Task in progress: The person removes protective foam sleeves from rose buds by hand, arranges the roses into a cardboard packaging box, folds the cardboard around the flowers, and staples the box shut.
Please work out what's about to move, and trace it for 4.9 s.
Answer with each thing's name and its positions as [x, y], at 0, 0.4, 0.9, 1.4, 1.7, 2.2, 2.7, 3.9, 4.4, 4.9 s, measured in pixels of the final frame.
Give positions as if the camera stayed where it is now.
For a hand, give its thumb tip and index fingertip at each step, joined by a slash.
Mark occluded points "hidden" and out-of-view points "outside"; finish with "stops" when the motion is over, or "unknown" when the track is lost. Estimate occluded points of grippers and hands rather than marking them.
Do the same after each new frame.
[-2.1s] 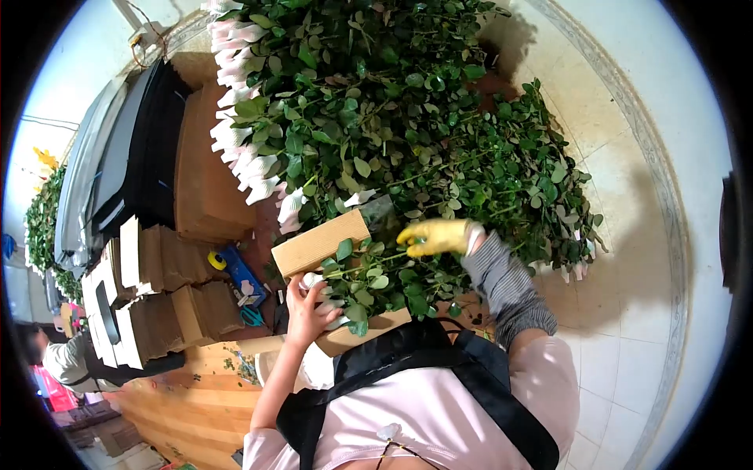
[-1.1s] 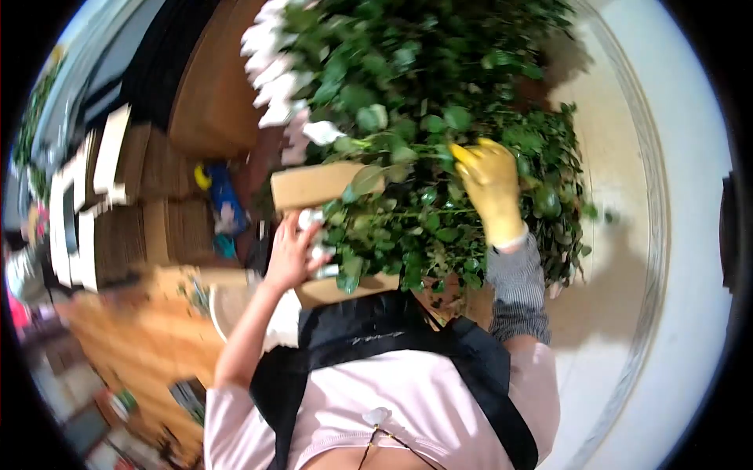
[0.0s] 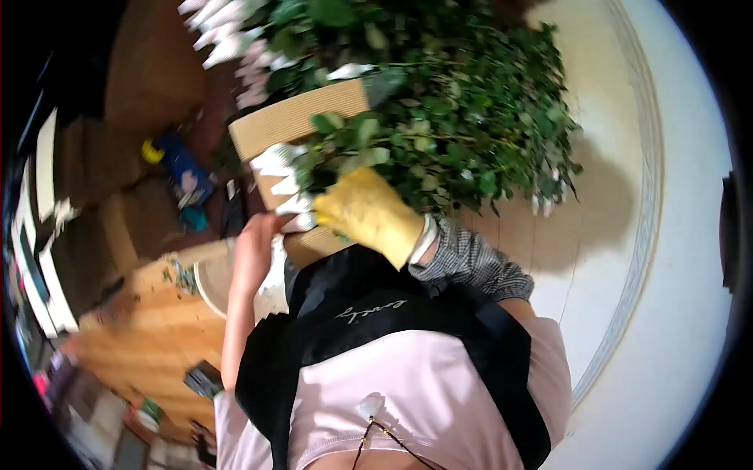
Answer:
long-stemmed pink rose: [282, 153] [282, 153] [282, 153] [282, 153] [282, 153] [282, 153] [282, 153] [282, 155] [268, 145] [274, 142]
white foam bud sleeves: [292, 209] [293, 218] [298, 205] [285, 190] [288, 193] [264, 198] [285, 167] [223, 270] hidden hidden
left hand: [276, 221]/[280, 220] [283, 224]/[277, 236] [293, 211]/[284, 215] [286, 193]/[274, 196] [282, 203]/[279, 205] [265, 192]/[262, 192] [279, 178]/[273, 183] [213, 267]/[213, 273] [244, 211]/[232, 200] [280, 177]/[264, 165]
right hand: [332, 218]/[330, 201] [344, 202]/[352, 203] [334, 193]/[342, 192] [297, 196]/[277, 178] [326, 183]/[327, 171] [322, 166]/[327, 154] [328, 160]/[336, 161] [318, 156]/[321, 144] [312, 164]/[307, 153] [324, 167]/[311, 152]

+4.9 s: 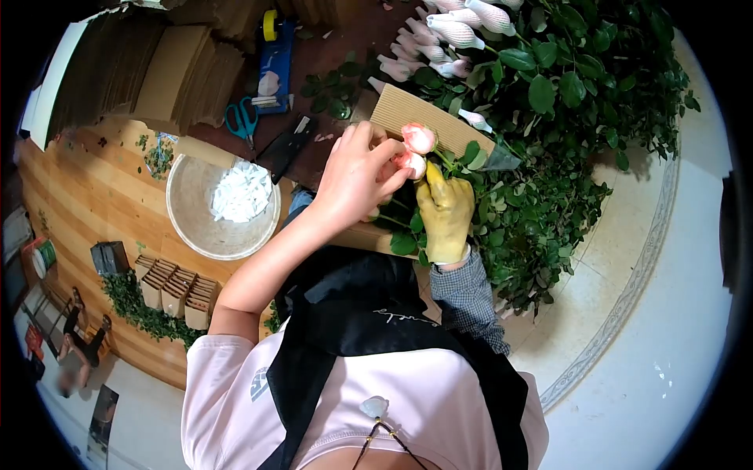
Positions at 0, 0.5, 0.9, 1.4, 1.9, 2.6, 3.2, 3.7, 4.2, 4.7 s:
long-stemmed pink rose: [413, 164] [415, 168] [417, 169] [417, 164] [416, 168] [395, 149] [396, 150] [396, 150] [397, 150] [384, 161]
pink rose petal: hidden hidden hidden [416, 160] [411, 168] [284, 122] [270, 126] stops
left hand: [401, 171]/[398, 150] [405, 174]/[404, 150] [408, 176]/[406, 157] [417, 178]/[426, 168] [409, 178]/[410, 163] [300, 160]/[298, 144] [361, 214]/[358, 175] [368, 210]/[372, 170] [377, 189]/[373, 168] [379, 181]/[360, 160]
right hand: [421, 185]/[427, 167] [422, 184]/[429, 166] [424, 186]/[430, 168] [423, 180]/[429, 162] [422, 183]/[427, 164] [412, 171]/[421, 161] [392, 206]/[396, 200] [393, 191]/[400, 178] [405, 188]/[412, 171] [401, 182]/[404, 163]

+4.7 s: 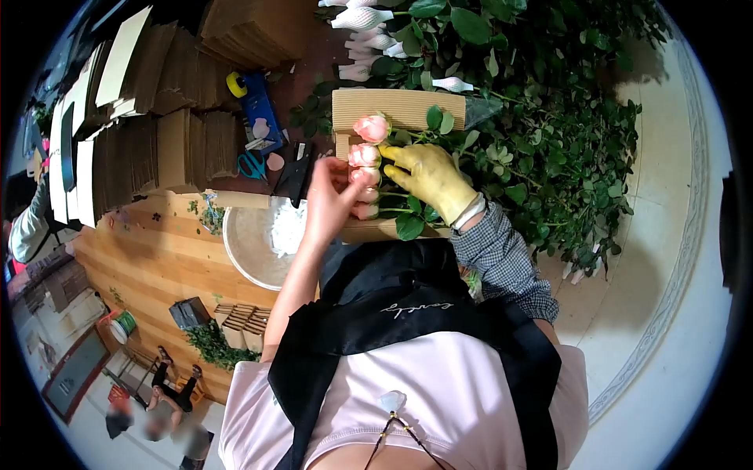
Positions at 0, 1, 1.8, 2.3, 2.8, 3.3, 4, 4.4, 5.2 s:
corrugated cardboard bouquet wrap: [398, 109] [398, 109] [398, 109] [398, 109] [398, 109] [398, 109] [398, 109] [398, 109] [386, 235]
small cardboard divider: hidden hidden hidden [173, 141] [163, 148] [179, 135] [321, 190] [372, 175] [374, 179]
small cardboard divider: hidden hidden hidden hidden hidden [186, 123] [238, 138] stops
left hand: [365, 175]/[345, 163] [373, 169]/[360, 150] [313, 185]/[315, 177] [190, 158]/[158, 144] [164, 177]/[159, 165] [178, 160]/[169, 158] [297, 177]/[300, 176] [363, 174]/[339, 161] [380, 201]/[381, 153]
right hand: [386, 169]/[383, 151] [391, 156]/[385, 136] [379, 188]/[382, 178] [379, 187]/[382, 175] [382, 187]/[385, 181] [383, 187]/[389, 186] [384, 188]/[384, 189] [386, 178]/[393, 161] [414, 236]/[406, 217]

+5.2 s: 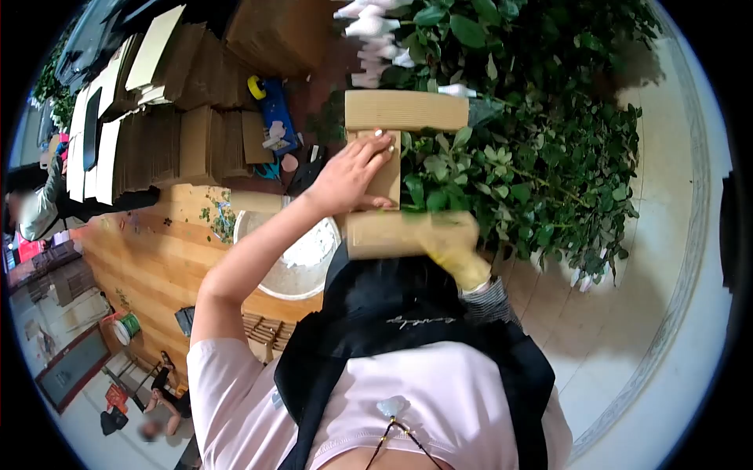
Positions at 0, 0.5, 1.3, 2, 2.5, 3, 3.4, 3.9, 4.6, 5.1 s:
corrugated cardboard bouquet wrap: [394, 233] [386, 200] [396, 172] [388, 174] [379, 166] [389, 166] [380, 173] [381, 172] [385, 162] [416, 170]
black stapler: [308, 170] [308, 170] [308, 170] [308, 170] [306, 165] [339, 192] [312, 226] [298, 215] [313, 143] [492, 201]
left hand: [389, 195]/[390, 149] [385, 186]/[385, 147] [380, 197]/[367, 151] [338, 202]/[322, 182] [313, 178]/[314, 167] [330, 219]/[330, 195] [315, 248]/[311, 216] [300, 216]/[305, 193] [335, 171]/[338, 173] [419, 194]/[426, 153]
right hand: [421, 230]/[413, 212] [391, 202]/[402, 192] [416, 167]/[412, 154] [386, 185]/[369, 158] [384, 181]/[367, 156] [388, 180]/[368, 156] [388, 182]/[368, 157] [388, 182]/[370, 157] [385, 176]/[374, 153] [476, 230]/[489, 229]

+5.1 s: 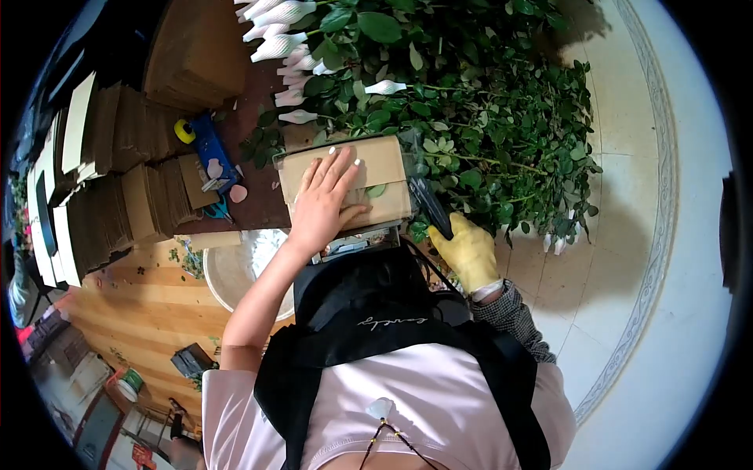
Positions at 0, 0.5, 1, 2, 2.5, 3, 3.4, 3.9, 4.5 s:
corrugated cardboard bouquet wrap: [353, 184] [349, 185] [346, 184] [301, 196] stops
black stapler: [432, 208] [415, 196] [439, 201] [277, 210] [264, 203] stops
strip of clear tape: hidden hidden hidden hidden hidden hidden hidden [238, 233] [293, 201]
left hand: [360, 208]/[359, 166] [362, 205]/[360, 188] [383, 214]/[394, 194] [283, 222]/[257, 213] [255, 238]/[236, 226] [245, 245]/[237, 235] [221, 245]/[220, 238] [222, 192]/[232, 192] [254, 142]/[273, 136]
right hand: [428, 231]/[442, 226] [418, 228]/[424, 220] [442, 224]/[438, 222] [199, 173]/[201, 156] [224, 199]/[234, 194] [346, 210]/[372, 223] [190, 174]/[196, 155] [251, 265]/[254, 272] [335, 240]/[329, 247]

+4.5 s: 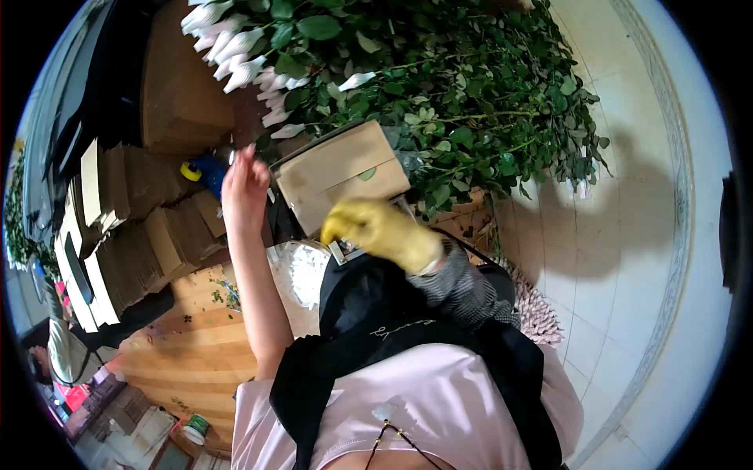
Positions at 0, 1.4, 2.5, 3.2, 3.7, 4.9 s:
corrugated cardboard bouquet wrap: [341, 176] [320, 180] [482, 148] [419, 165] [290, 348] [368, 368]
left hand: [244, 158]/[260, 148] [408, 145]/[396, 132] [318, 265]/[277, 169] [288, 308]/[268, 263] [342, 422]/[297, 422] [372, 379]/[380, 373]
right hand: [332, 221]/[332, 232] [422, 204]/[415, 199] [481, 162]/[469, 138] [336, 174]/[319, 159] [267, 377]/[257, 372] [292, 329]/[284, 325]

